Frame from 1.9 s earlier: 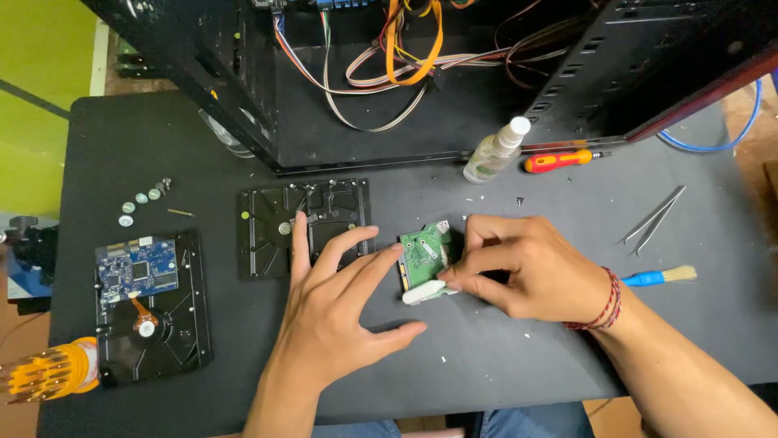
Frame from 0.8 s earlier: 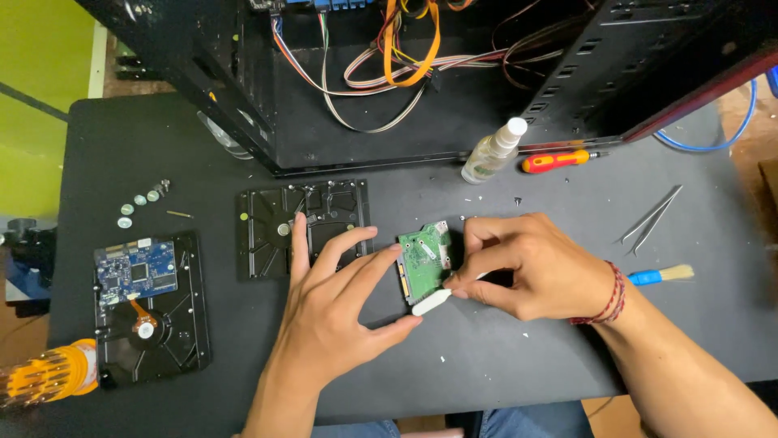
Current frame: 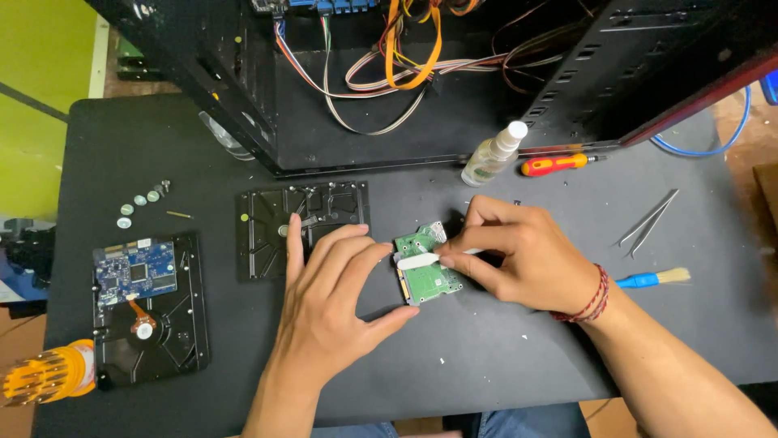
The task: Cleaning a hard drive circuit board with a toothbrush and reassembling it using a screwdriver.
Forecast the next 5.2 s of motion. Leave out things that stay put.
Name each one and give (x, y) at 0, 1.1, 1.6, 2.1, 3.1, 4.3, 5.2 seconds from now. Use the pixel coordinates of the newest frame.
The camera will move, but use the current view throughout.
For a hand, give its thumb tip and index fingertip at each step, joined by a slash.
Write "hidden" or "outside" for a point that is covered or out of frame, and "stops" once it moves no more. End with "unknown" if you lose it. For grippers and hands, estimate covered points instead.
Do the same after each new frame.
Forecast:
white toothbrush: (435, 257) (434, 229) (450, 259) (447, 226) (467, 227) (481, 282) (468, 272)
left hand: (417, 304)/(388, 253) (416, 306)/(406, 289) stops
right hand: (444, 259)/(440, 254) (447, 232)/(446, 231) (460, 258)/(460, 259) (458, 230)/(457, 228) (479, 231)/(476, 229) (490, 284)/(481, 281) (480, 272)/(462, 264)

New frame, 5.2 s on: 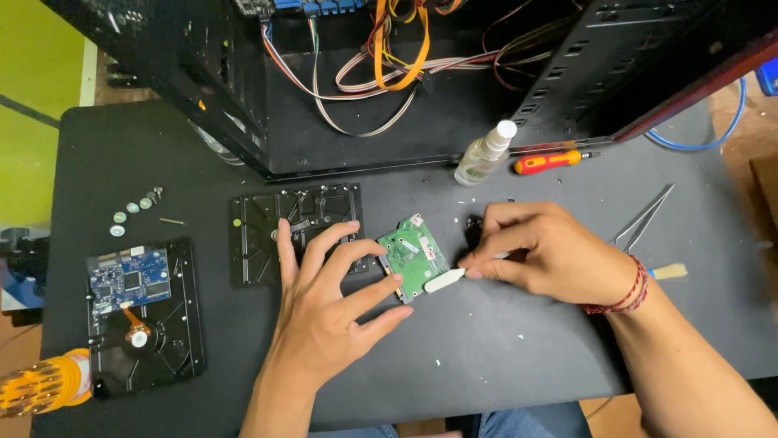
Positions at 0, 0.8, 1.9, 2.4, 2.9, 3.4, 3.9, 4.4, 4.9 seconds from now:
white toothbrush: (461, 273) (453, 250) (467, 222) (456, 229) (461, 250) (473, 271) (477, 276) (470, 230) (448, 240)
left hand: (409, 306)/(398, 287) (411, 302)/(396, 289) (408, 305)/(389, 248) (407, 304)/(387, 244) (407, 305)/(388, 249) (408, 305)/(389, 255) stops
right hand: (472, 273)/(455, 265) (462, 255)/(451, 245) (471, 227)/(455, 216) (469, 237)/(453, 226) (477, 252)/(455, 242) (486, 274)/(475, 271) (492, 279)/(476, 277) (485, 236)/(472, 233) (461, 245)/(460, 253)

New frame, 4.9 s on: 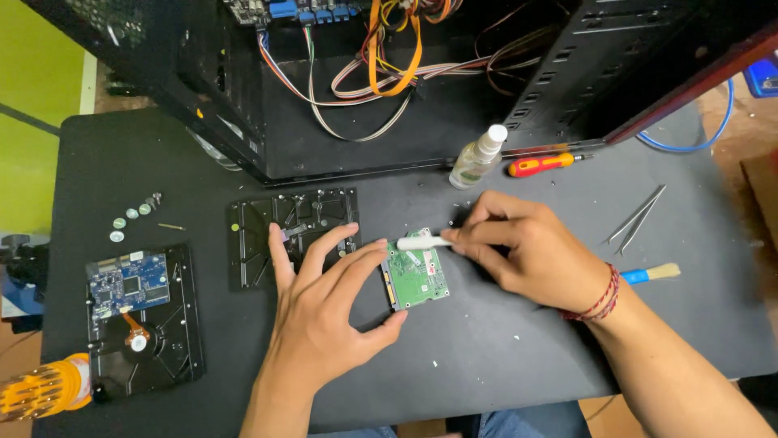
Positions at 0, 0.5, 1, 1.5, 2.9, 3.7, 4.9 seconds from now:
green circuit board: (413, 271) (414, 268) (414, 270) (424, 273) (439, 313) (448, 301) (419, 282)
white toothbrush: (442, 241) (436, 274) (457, 245) (468, 282) (464, 260) (467, 249) (440, 251)
left hand: (403, 304)/(384, 258) (403, 306)/(384, 259) (406, 302)/(381, 264) (402, 310)/(387, 272) (422, 344)/(396, 274) (428, 355)/(398, 268) (397, 308)/(381, 252)
right hand: (455, 245)/(455, 253) (450, 275)/(436, 270) (455, 252)/(443, 241) (446, 274)/(437, 264) (442, 271)/(460, 293) (443, 258)/(489, 286) (447, 256)/(447, 251)

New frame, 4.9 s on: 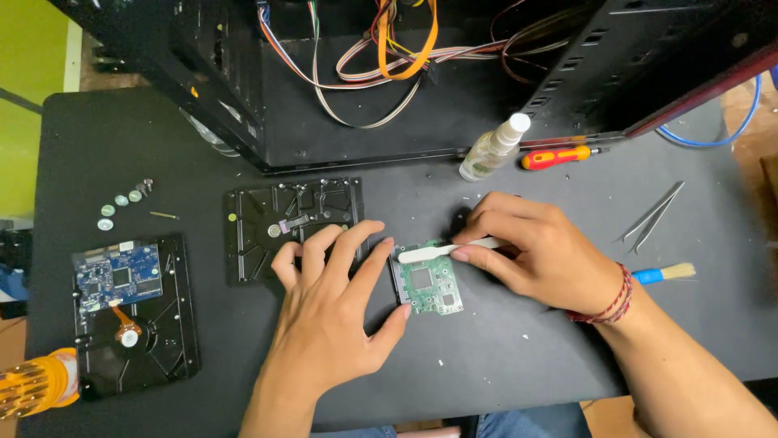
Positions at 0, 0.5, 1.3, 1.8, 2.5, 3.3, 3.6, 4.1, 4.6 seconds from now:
white toothbrush: (452, 248) (442, 244) (472, 257) (484, 258) (475, 300) (451, 305) (453, 310) (483, 288) (483, 244)
left hand: (405, 307)/(389, 248) (408, 303)/(389, 250) (406, 303)/(390, 250) (410, 302)/(390, 251) (410, 302)/(390, 251) (400, 289)/(390, 250) stops
right hand: (460, 254)/(460, 249) (452, 248)/(456, 246) (480, 259)/(488, 259) (491, 259)/(495, 256) (480, 300)/(491, 296) (455, 302)/(464, 300) (456, 309)/(469, 307) (492, 289)/(495, 285) (492, 246)/(494, 247)

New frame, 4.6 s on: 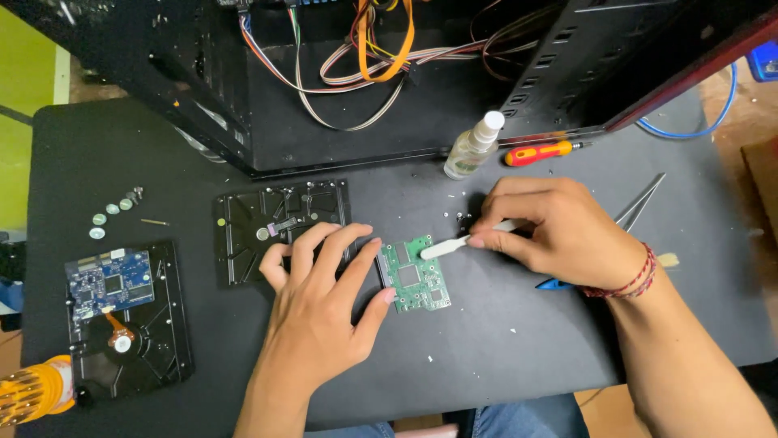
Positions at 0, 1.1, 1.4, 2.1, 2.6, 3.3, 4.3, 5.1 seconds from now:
green circuit board: (413, 275) (413, 277) (411, 276) (411, 278) (411, 278) (414, 279) (410, 281) (395, 279)
white toothbrush: (466, 240) (432, 235) (426, 240) (418, 245) (423, 256) (427, 262) (422, 246) (460, 253)
left hand: (386, 286)/(376, 251) (388, 294)/(377, 250) (405, 302)/(373, 253) (407, 304)/(360, 234) (406, 306)/(362, 239) (404, 304)/(364, 241) (390, 277)/(369, 284) (373, 284)/(373, 283)
right hand: (474, 242)/(477, 243) (439, 238)/(446, 235) (434, 242)/(438, 240) (423, 250)/(430, 248) (425, 261)/(432, 258) (429, 267)/(436, 264) (418, 255)/(405, 231) (430, 280)/(431, 264)

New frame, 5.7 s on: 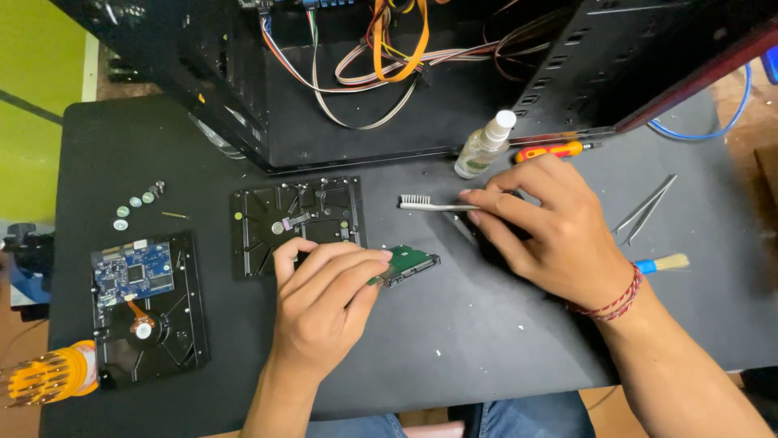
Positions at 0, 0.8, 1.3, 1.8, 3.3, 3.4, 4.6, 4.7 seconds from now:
blue-handled paintbrush: (644, 266) (598, 286) (602, 265) (469, 311) (465, 337) (493, 320) (502, 329) (507, 311)
right hand: (473, 210)/(464, 195) (609, 293)/(613, 279) (604, 277)/(603, 263) (473, 316)/(465, 310) (455, 318)/(429, 313) (482, 296)/(444, 290) (482, 313)/(450, 314) (488, 297)/(468, 295)

